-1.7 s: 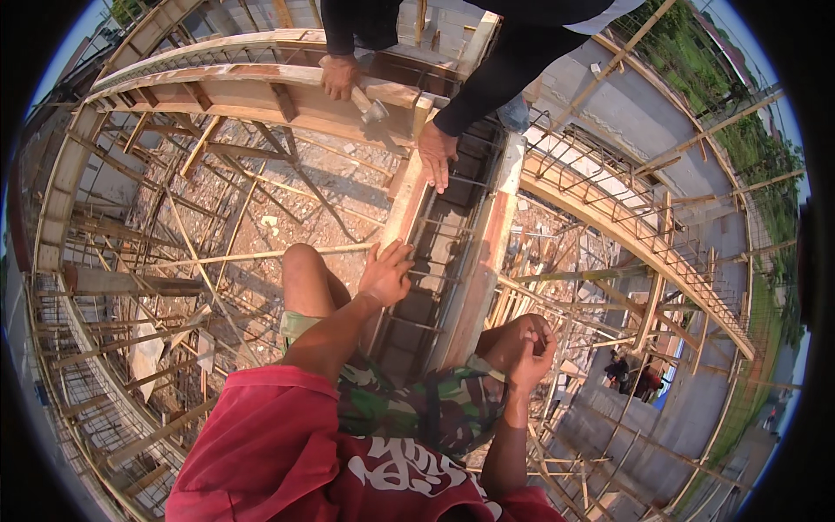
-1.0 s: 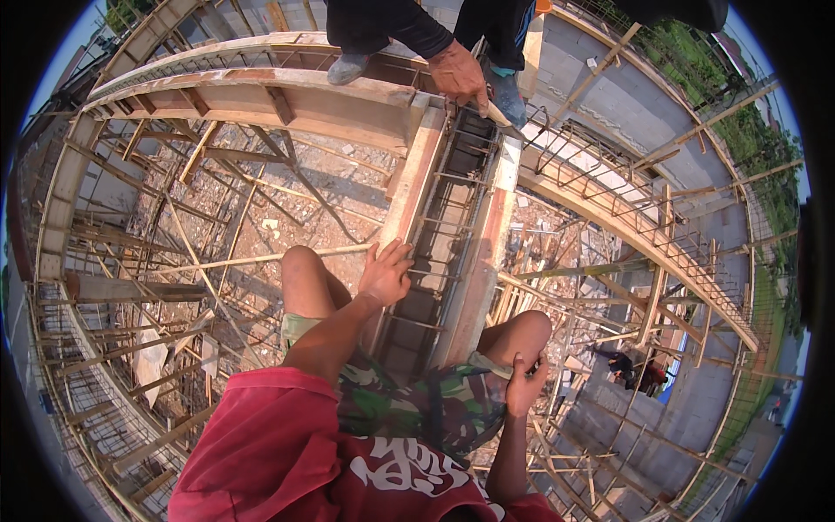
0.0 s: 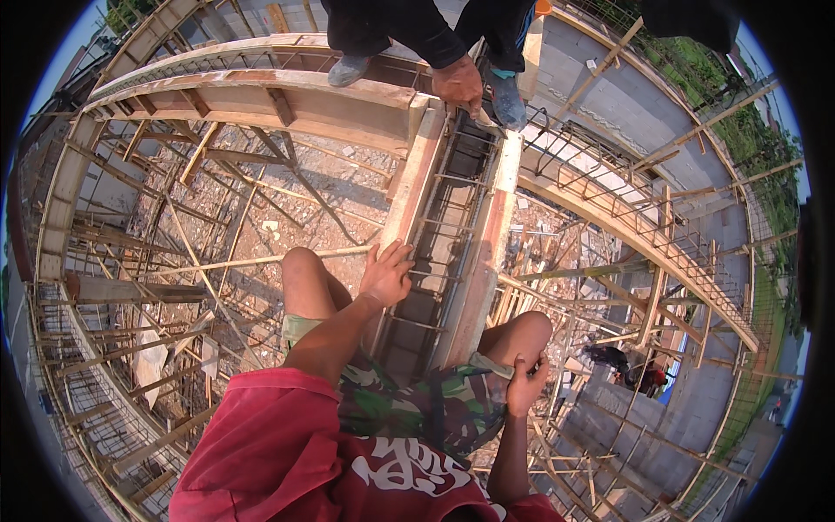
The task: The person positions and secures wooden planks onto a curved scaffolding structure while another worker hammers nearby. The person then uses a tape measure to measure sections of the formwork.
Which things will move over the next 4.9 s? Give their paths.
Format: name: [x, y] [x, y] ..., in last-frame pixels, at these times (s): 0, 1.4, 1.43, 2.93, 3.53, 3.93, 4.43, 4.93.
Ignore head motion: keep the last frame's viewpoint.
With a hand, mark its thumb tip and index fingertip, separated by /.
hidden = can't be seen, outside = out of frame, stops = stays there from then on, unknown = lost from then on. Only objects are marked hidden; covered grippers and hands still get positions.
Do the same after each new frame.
left hand: [405, 278]/[411, 264] [384, 274]/[392, 259] [384, 272]/[392, 256] [559, 363]/[548, 354] [537, 367]/[527, 361] [532, 364]/[524, 358] [548, 365]/[540, 357] [534, 206]/[528, 169]
right hand: [521, 358]/[540, 353] [525, 364]/[533, 362] [529, 364]/[533, 363] [527, 430]/[517, 423] [523, 436]/[513, 422] [518, 435]/[509, 424] [522, 447]/[515, 439] [507, 372]/[503, 370]

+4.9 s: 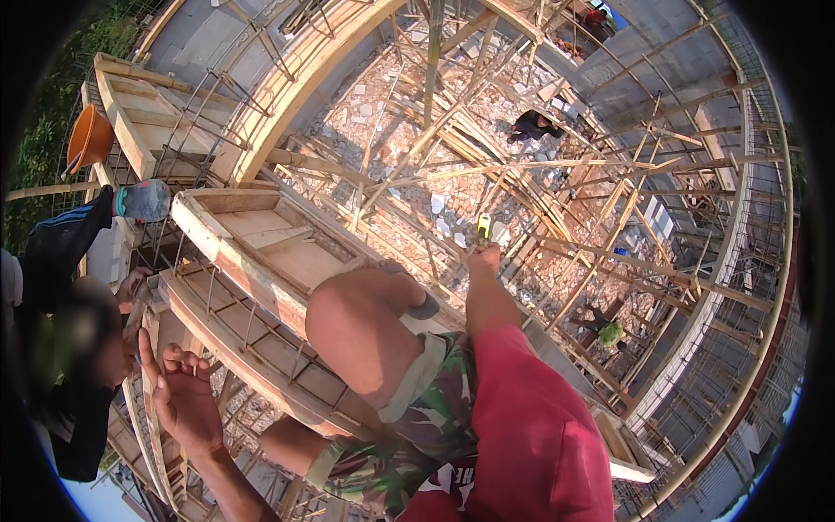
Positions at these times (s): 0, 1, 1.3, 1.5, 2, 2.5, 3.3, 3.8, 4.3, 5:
left hand: [156, 379]/[144, 323] [332, 420]/[318, 407] [314, 396]/[285, 391] [337, 376]/[308, 364] [362, 371]/[315, 355] [358, 361]/[343, 347] [317, 358]/[287, 364] stops
right hand: [494, 228]/[490, 231] [477, 270]/[479, 282] [319, 396]/[332, 394] [319, 399]/[331, 386] [325, 349]/[330, 353] [347, 315]/[351, 317] [362, 285]/[365, 287] [359, 287]/[362, 285] [361, 283]/[362, 284] [360, 290]/[363, 289]

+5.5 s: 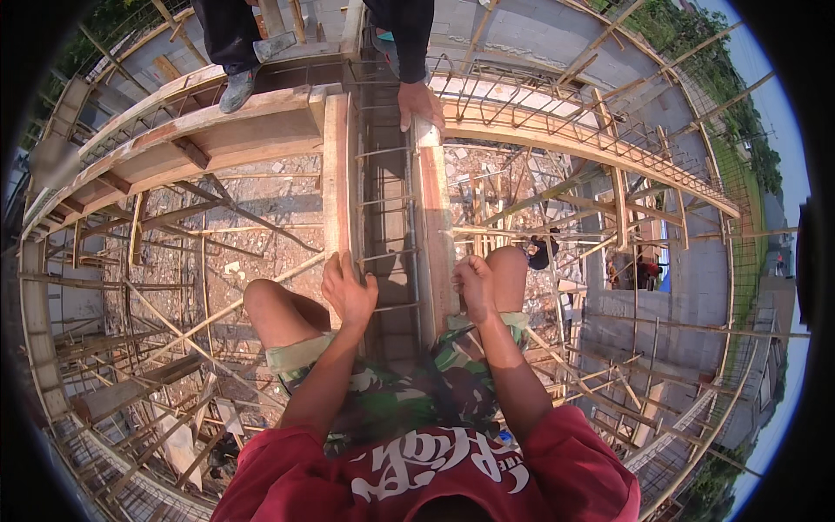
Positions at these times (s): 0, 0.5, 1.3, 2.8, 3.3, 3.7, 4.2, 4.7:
yellow and black tape measure: hidden hidden hidden hidden hidden [687, 183] [391, 351] [407, 387]
left hand: [368, 277]/[346, 252] [439, 263]/[440, 230] [420, 261]/[422, 233] [525, 273]/[514, 272] [639, 253]/[621, 233] [701, 204]/[686, 152] [403, 362]/[387, 334] [418, 400]/[412, 374]
right hand: [457, 265]/[458, 267] [489, 428]/[499, 431] [480, 486]/[477, 485] [520, 371]/[514, 367] [621, 341]/[613, 337] [701, 228]/[703, 197] [405, 352]/[402, 344] [522, 330]/[517, 336]

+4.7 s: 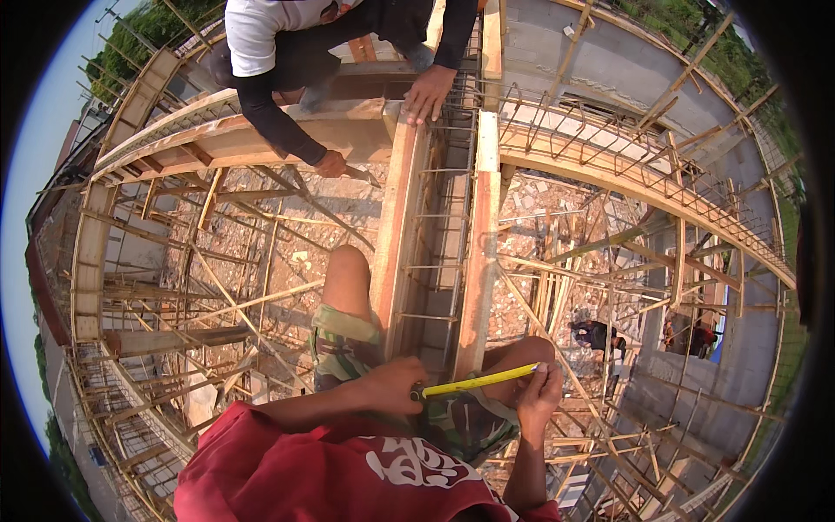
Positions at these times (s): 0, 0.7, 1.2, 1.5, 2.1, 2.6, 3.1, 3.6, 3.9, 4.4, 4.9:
yellow and black tape measure: [417, 391] [337, 392] [385, 399] [405, 407] [366, 391] [441, 391] [385, 389] [396, 385] [455, 389] [475, 403] [510, 381]
left hand: [423, 406]/[426, 382] [352, 387]/[353, 391] [420, 406]/[407, 419] [445, 408]/[430, 419] [386, 388]/[381, 396] [475, 389]/[466, 398] [412, 386]/[407, 393] [418, 373]/[417, 383] [484, 383]/[480, 393] [504, 397]/[496, 406] [544, 360]/[543, 363]
right hand: [543, 365]/[538, 370] [671, 436]/[665, 435] [531, 419]/[521, 413] [560, 412]/[548, 413] [651, 401]/[647, 396] [523, 381]/[510, 378] [635, 379]/[624, 379] [669, 367]/[662, 362] [597, 371]/[592, 363] [586, 378]/[582, 373] [551, 358]/[542, 345]

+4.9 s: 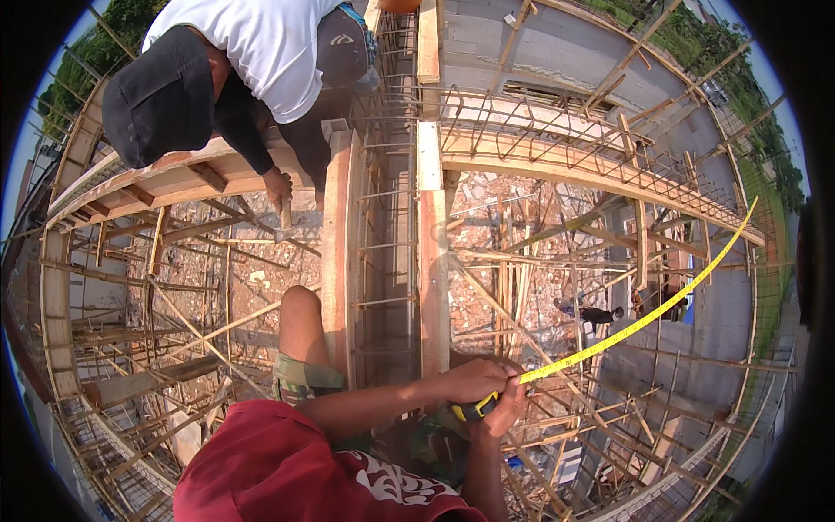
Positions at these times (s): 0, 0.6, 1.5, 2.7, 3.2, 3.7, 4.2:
yellow and black tape measure: [480, 406] [515, 308] [557, 177] [562, 143] [559, 139] [560, 143] [560, 145]
left hand: [511, 382]/[512, 382] [451, 245]/[445, 220] [433, 181]/[386, 160] [429, 205]/[388, 192] [429, 209]/[388, 197] stops
right hand: [518, 380]/[508, 366] [545, 291]/[535, 290] [580, 167]/[572, 166] [577, 135]/[572, 145] [577, 132]/[572, 142] [579, 133]/[575, 146] [579, 135]/[574, 149]

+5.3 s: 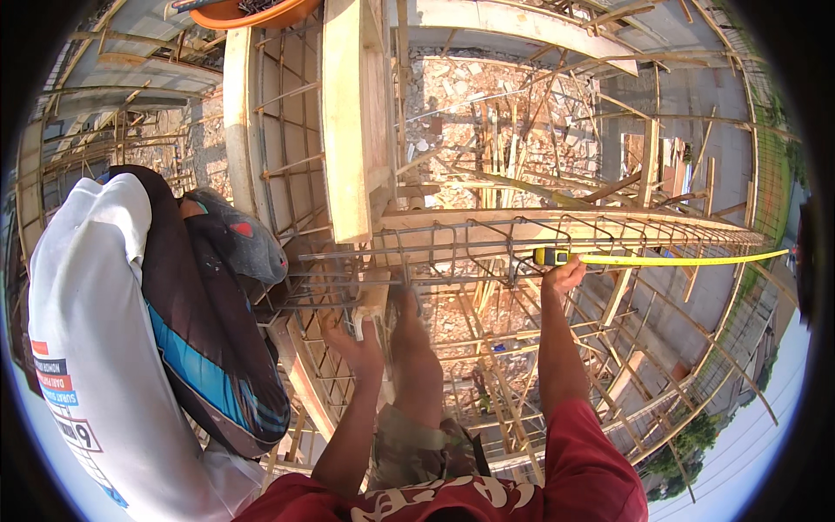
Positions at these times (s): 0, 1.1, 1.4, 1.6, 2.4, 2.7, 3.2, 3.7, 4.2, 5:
yellow and black tape measure: [551, 257] [535, 260] [532, 271] [529, 270] [573, 244] [611, 258] [607, 274] [609, 298] [617, 295] [557, 269]
left hand: [367, 318]/[327, 311] [348, 188]/[311, 187] [350, 192]/[306, 190] [344, 190]/[308, 189] [326, 183]/[293, 192] [320, 191]/[291, 199] [325, 195]/[293, 197] [306, 210]/[306, 191] [306, 205]/[302, 190] [584, 239]/[571, 256]
right hand: [582, 255]/[571, 255] [566, 257]/[558, 260] [564, 265]/[555, 268] [559, 266]/[552, 268] [598, 235]/[592, 231] [620, 229]/[614, 224] [625, 243]/[615, 239] [625, 267]/[618, 259] [635, 265]/[627, 257] [578, 248]/[570, 245]

